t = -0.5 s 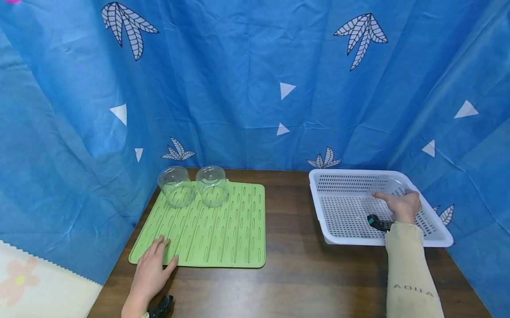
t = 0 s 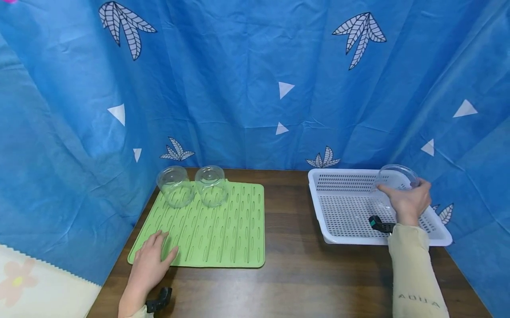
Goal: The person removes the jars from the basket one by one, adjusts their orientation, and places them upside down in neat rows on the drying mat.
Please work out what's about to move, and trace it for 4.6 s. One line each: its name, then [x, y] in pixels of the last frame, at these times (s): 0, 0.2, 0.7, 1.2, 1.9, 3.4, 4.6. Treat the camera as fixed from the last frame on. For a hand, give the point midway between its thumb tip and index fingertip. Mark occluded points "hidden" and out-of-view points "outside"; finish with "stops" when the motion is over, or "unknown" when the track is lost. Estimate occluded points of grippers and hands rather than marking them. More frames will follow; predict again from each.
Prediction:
clear plastic jar: [394, 185] [396, 177] [366, 150] [331, 143] [296, 149] [269, 157] [272, 161]
left hand: [170, 241] [171, 226] [193, 186] [221, 161] [254, 152] [249, 160] [252, 164]
right hand: [404, 182] [404, 171] [370, 146] [331, 138] [275, 148] [283, 163] [290, 159]

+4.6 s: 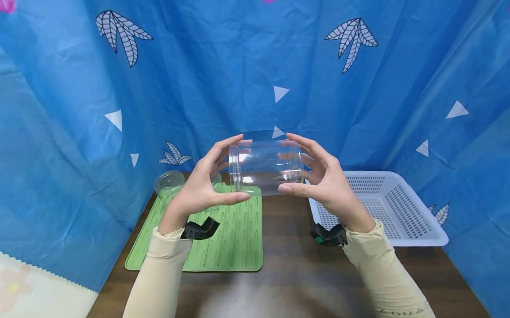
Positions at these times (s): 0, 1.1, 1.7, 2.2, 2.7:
clear plastic jar: [266, 163] [254, 163] [243, 172] [242, 180] [242, 186]
left hand: [246, 166] [211, 193] [184, 226] [169, 247] [172, 253]
right hand: [284, 161] [259, 156] [240, 165] [239, 171] [234, 178]

